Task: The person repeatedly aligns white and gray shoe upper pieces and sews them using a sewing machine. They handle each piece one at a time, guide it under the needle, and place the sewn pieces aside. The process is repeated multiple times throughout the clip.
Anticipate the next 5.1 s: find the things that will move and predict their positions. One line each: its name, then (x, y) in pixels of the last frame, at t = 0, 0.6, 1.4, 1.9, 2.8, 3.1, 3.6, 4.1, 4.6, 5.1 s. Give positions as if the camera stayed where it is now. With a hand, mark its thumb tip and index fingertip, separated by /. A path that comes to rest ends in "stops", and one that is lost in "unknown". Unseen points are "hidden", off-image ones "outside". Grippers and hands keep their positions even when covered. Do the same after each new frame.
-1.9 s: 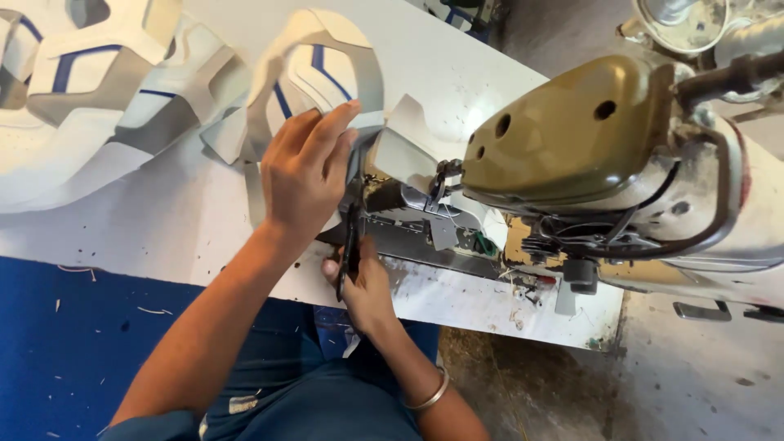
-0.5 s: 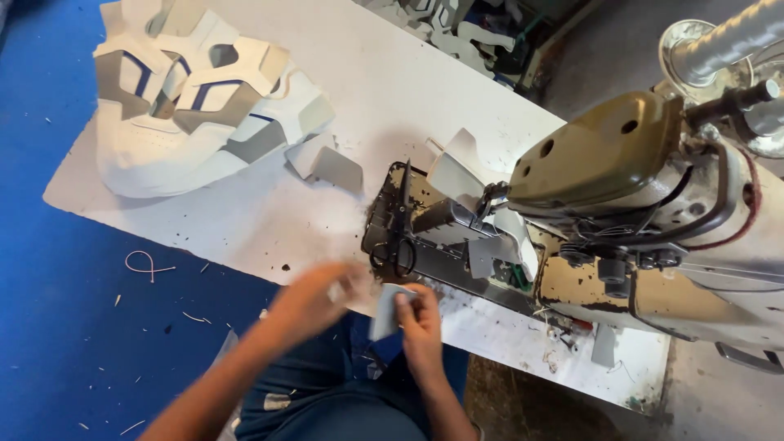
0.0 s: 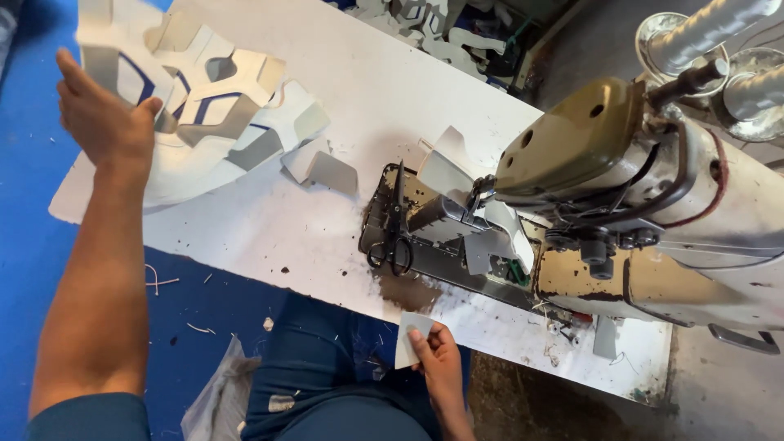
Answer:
white shoe upper with blue stripes: (141, 80) (356, 307) (373, 334) (373, 334) (378, 350) (385, 365) (431, 374) (446, 295) (437, 273) (444, 262)
small gray patch: (413, 339) (473, 318) (359, 304) (350, 312) (342, 345) (352, 363) (408, 364) (439, 251) (438, 222) (444, 206)
left hand: (158, 103)/(61, 61) (302, 310)/(298, 288) (335, 332)/(346, 304) (332, 329)/(343, 315) (337, 338)/(338, 322) (348, 366)/(348, 348) (419, 380)/(430, 357) (451, 263)/(461, 236) (453, 230)/(459, 212) (452, 222)/(458, 196)
right hand: (417, 333)/(417, 326) (475, 328)/(476, 324) (366, 320)/(369, 306) (354, 321)/(368, 306) (357, 370)/(368, 355) (367, 395)/(381, 380) (422, 399)/(432, 380) (450, 286)/(465, 263) (451, 258)/(466, 242) (458, 256)/(480, 236)

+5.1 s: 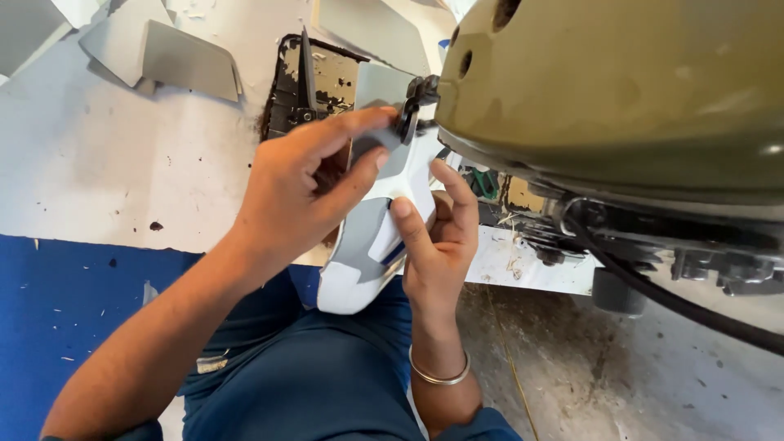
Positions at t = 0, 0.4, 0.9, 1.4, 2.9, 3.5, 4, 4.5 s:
black scissors: (305, 92) (305, 92) (305, 92) (305, 92) (312, 156) (266, 166) (242, 187) (242, 187)
white shoe upper with blue stripes: (386, 27) (386, 27) (386, 27) (386, 27) hidden outside stops
white shoe upper with blue stripes: (390, 196) (403, 190) (413, 139) (414, 91) (406, 70) stops
small gray patch: (377, 116) (396, 96) (363, 101) (363, 83) (357, 65) stops
small gray patch: hidden hidden hidden hidden hidden (192, 99) (346, 275) (350, 295)
left hand: (378, 160)/(385, 112) (403, 126)/(440, 82) (393, 146)/(382, 81) (372, 141)/(363, 91) unknown
right hand: (399, 206)/(434, 167) (429, 177)/(455, 135) (463, 149)/(479, 121) (443, 196)/(478, 190) (294, 181)/(310, 195) (290, 212)/(316, 182) (334, 273)/(336, 259) (339, 292)/(340, 283)

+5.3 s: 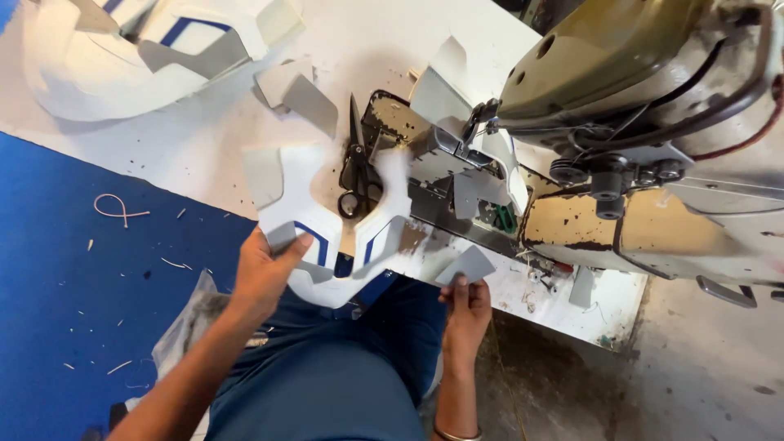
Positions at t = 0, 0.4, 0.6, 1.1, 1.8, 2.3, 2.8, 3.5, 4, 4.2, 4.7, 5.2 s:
white shoe upper with blue stripes: (331, 233) (324, 235) (317, 248) (351, 266) (356, 269) (359, 276) (377, 287) (450, 190) (450, 170) (449, 165) (465, 153) (484, 129)
small gray patch: (466, 267) (405, 258) (383, 259) (349, 249) (341, 248) (341, 256) (354, 273) (450, 148) (453, 129) (451, 121) (470, 101) (457, 97)
left hand: (306, 240)/(303, 234) (278, 223)/(288, 212) (268, 236)/(269, 219) (322, 260)/(332, 239) (329, 271)/(338, 259) (328, 278)/(339, 267) (354, 275)/(343, 221) (444, 172)/(463, 144) (441, 161)/(458, 133) (437, 159)/(451, 130) (460, 121)/(489, 86) (467, 135)/(475, 93)
right hand: (462, 279)/(458, 277) (409, 272)/(410, 268) (388, 274)/(388, 268) (363, 262)/(362, 256) (351, 262)/(374, 249) (352, 280)/(359, 269) (365, 303)/(380, 276) (444, 198)/(458, 172) (447, 185)/(473, 174) (445, 195)/(476, 174) (469, 167)/(487, 149) (499, 150)/(509, 138)

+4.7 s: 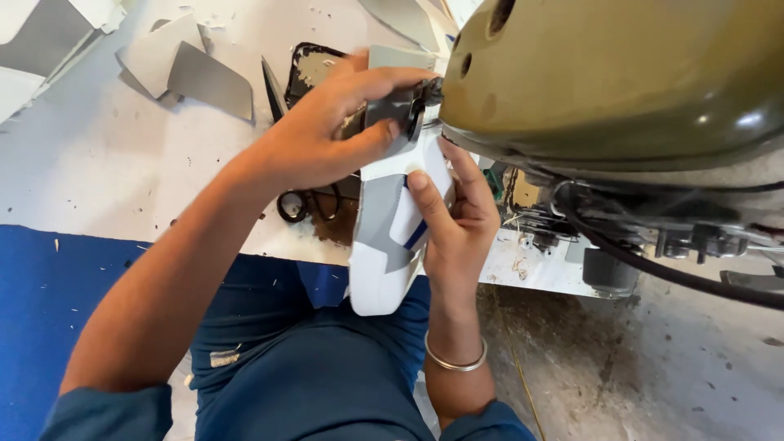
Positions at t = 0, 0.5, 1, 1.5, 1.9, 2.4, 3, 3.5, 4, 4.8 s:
black scissors: (281, 120) (281, 120) (281, 120) (307, 163) (341, 161) (347, 132) (348, 120) (302, 153) (285, 161) (285, 161)
white shoe upper with blue stripes: (404, 18) (404, 18) (404, 18) (319, 3) outside outside outside outside stops
white shoe upper with blue stripes: (398, 181) (422, 133) (407, 83) (410, 67) stops
small gray patch: (394, 98) (374, 89) (368, 78) (367, 65) stops
small gray patch: (211, 81) (211, 81) (211, 81) hidden hidden hidden hidden (244, 85) (312, 202) (365, 267)
left hand: (390, 122)/(421, 66) (404, 140)/(407, 71) (400, 116)/(384, 55) outside (306, 10)/outside outside outside (211, 25)/outside (264, 219)/(262, 203) outside
right hand: (417, 179)/(440, 143) (457, 142)/(471, 120) (486, 138)/(523, 116) (298, 209)/(323, 192) (304, 217)/(322, 206) (325, 185)/(324, 177) (323, 194)/(325, 196) (289, 202)/(313, 200) (283, 235)/(297, 204) (352, 297)/(353, 289)

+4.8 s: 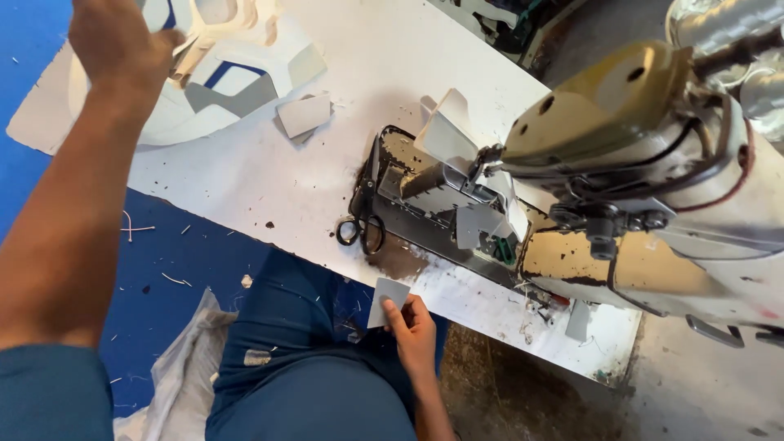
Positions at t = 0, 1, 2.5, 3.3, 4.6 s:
white shoe upper with blue stripes: (172, 25) (368, 286) (382, 315) (438, 307) (464, 202)
small gray patch: (387, 303) (398, 275) (357, 298) (422, 279) (466, 153)
left hand: (174, 34)/(139, 13) (344, 269)/(351, 251) (362, 295)/(363, 278) (425, 298)/(446, 268) (464, 175)/(476, 149)
right hand: (389, 304)/(389, 301) (404, 292)/(407, 280) (363, 325)/(373, 315) (417, 312)/(427, 295) (463, 211)/(488, 191)

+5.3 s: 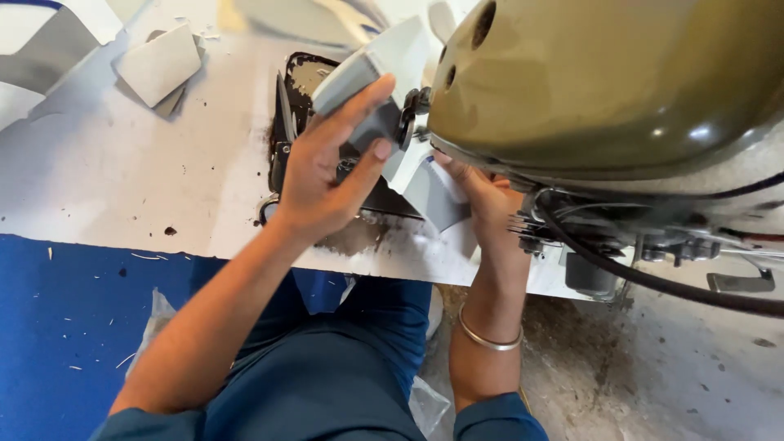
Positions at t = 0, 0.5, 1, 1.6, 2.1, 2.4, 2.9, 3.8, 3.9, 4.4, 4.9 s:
black scissors: (282, 147) (282, 147) (286, 163) (319, 151) (300, 156) (284, 143) (284, 157) stops
white shoe upper with blue stripes: (306, 18) (306, 18) outside outside (48, 4) (5, 23) stops
white shoe upper with blue stripes: (407, 137) (392, 88) (405, 65) stops
white shoe upper with blue stripes: hidden hidden hidden hidden hidden hidden outside outside outside (274, 309) (264, 342)
small gray patch: (361, 98) (354, 76) (367, 64) stops
small gray patch: (159, 65) (159, 65) (159, 65) (159, 65) (165, 48) (169, 38) (286, 192) (362, 275) (370, 266) (419, 256) (296, 278)
left hand: (385, 147)/(384, 84) (394, 122)/(374, 55) outside (285, 23)/outside unknown
right hand: (443, 158)/(461, 130) (477, 131)/(499, 103) (276, 219)/(304, 199) (291, 195)/(310, 186) (287, 192)/(306, 202) (280, 204)/(301, 191) (319, 227)/(299, 230) (354, 286)/(346, 283) (363, 282)/(354, 277) (416, 285)/(417, 280) (285, 329)/(284, 307)

